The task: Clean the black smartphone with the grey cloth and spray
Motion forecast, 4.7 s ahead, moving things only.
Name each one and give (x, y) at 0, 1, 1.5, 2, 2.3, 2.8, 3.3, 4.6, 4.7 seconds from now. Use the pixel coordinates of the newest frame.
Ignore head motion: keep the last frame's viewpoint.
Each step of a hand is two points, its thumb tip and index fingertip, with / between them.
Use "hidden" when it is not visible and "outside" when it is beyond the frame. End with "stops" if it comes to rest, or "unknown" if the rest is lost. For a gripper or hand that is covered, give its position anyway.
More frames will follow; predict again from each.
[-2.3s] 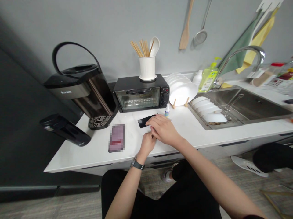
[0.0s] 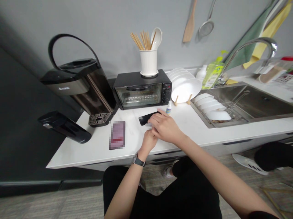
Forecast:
black smartphone: hidden (157, 131) (159, 127) (161, 124) (160, 125) (160, 128) hidden (159, 131) (160, 131)
grey cloth: (149, 125) (153, 123) (162, 113) (162, 111) (167, 117) (159, 118) (152, 130) (157, 121) (159, 120)
right hand: (153, 126)/(150, 124) (150, 124)/(147, 117) (153, 122)/(160, 109) (165, 110)/(158, 108) (169, 107)/(161, 108) (159, 110)/(152, 104) (151, 131)/(151, 125) (153, 121)/(153, 118) (153, 120)/(155, 115)

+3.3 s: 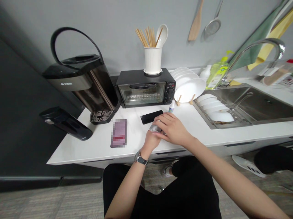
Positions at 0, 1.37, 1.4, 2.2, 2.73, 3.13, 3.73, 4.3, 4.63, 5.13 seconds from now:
black smartphone: hidden (161, 130) (162, 130) (161, 131) (160, 133) (163, 127) (170, 127) (172, 128) (164, 133) (164, 131)
grey cloth: (155, 128) (160, 120) (162, 119) (156, 118) (154, 122) (173, 112) (151, 133) (152, 134) (169, 124) (173, 124)
left hand: (161, 131)/(162, 131) (163, 129)/(162, 130) (163, 129)/(162, 130) (162, 130)/(161, 132) (162, 130)/(161, 133) (161, 130)/(160, 128) (158, 135)/(157, 133) (156, 136)/(158, 139) (160, 134)/(162, 134) (161, 134)/(162, 132)
right hand: (155, 130)/(154, 123) (156, 120)/(156, 116) (157, 118)/(159, 114) (154, 120)/(159, 120) (156, 122)/(156, 122) (171, 112)/(175, 119) (149, 136)/(148, 130) (152, 135)/(151, 132) (170, 124)/(167, 126) (176, 121)/(174, 124)

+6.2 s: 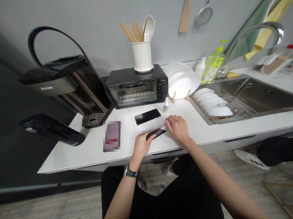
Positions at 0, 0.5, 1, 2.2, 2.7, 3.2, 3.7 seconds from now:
black smartphone: (157, 133) (156, 135) (170, 123) (167, 125) stops
grey cloth: (164, 127) (156, 130) (147, 134) (144, 140) (140, 138) (143, 138) (144, 136)
left hand: (154, 135)/(155, 135) (153, 136)/(154, 138) (148, 139)/(150, 142) stops
right hand: (163, 122)/(164, 125) (160, 128)/(160, 124) (143, 137)/(143, 129) (147, 135)/(146, 132) (144, 136)/(143, 132) (143, 137)/(145, 136) (144, 135)/(146, 135)

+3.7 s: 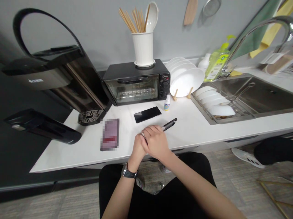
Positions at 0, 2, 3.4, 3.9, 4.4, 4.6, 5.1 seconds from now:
black smartphone: (167, 126) (171, 125) (154, 136) (174, 124) (177, 124) (155, 136) (156, 135)
grey cloth: (143, 135) hidden (163, 129) (150, 135) (153, 135) (162, 130) (150, 141)
right hand: (144, 134)/(145, 135) (148, 132)/(151, 134) (159, 124)/(161, 130) (156, 127)/(157, 131) (156, 129)/(160, 133) (163, 124)/(164, 130) (153, 130)/(156, 133)

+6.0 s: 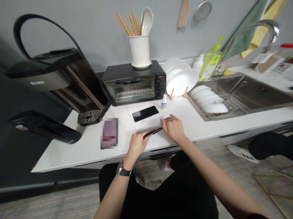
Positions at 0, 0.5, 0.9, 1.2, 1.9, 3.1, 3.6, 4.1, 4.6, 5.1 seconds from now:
black smartphone: (154, 132) (170, 125) (171, 124) (176, 119) (154, 134) (155, 127) hidden hidden hidden (154, 132)
grey cloth: hidden hidden hidden (155, 134) (158, 130) (157, 119) (148, 136) (147, 126) (148, 125) (152, 122)
left hand: (151, 134)/(154, 133) (153, 135)/(154, 138) (152, 136)/(154, 139) (152, 136)/(155, 136) (151, 136)/(153, 138) (156, 128)/(159, 131) (153, 132)/(154, 135) (151, 131)/(152, 134) (150, 132)/(150, 137) (150, 132)/(151, 137)
right hand: (158, 123)/(160, 129) (150, 127)/(153, 131) (152, 127)/(155, 131) (158, 124)/(160, 129) (158, 123)/(159, 128) (155, 115)/(146, 116) (148, 120)/(150, 123) (149, 117)/(151, 121) (145, 123)/(148, 122) (146, 122)/(152, 119)

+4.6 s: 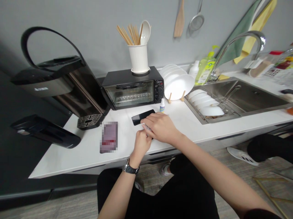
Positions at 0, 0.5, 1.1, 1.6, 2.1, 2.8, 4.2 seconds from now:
grey cloth: (146, 128) (151, 125) (145, 130) (146, 125) (144, 134) (144, 131) (144, 137)

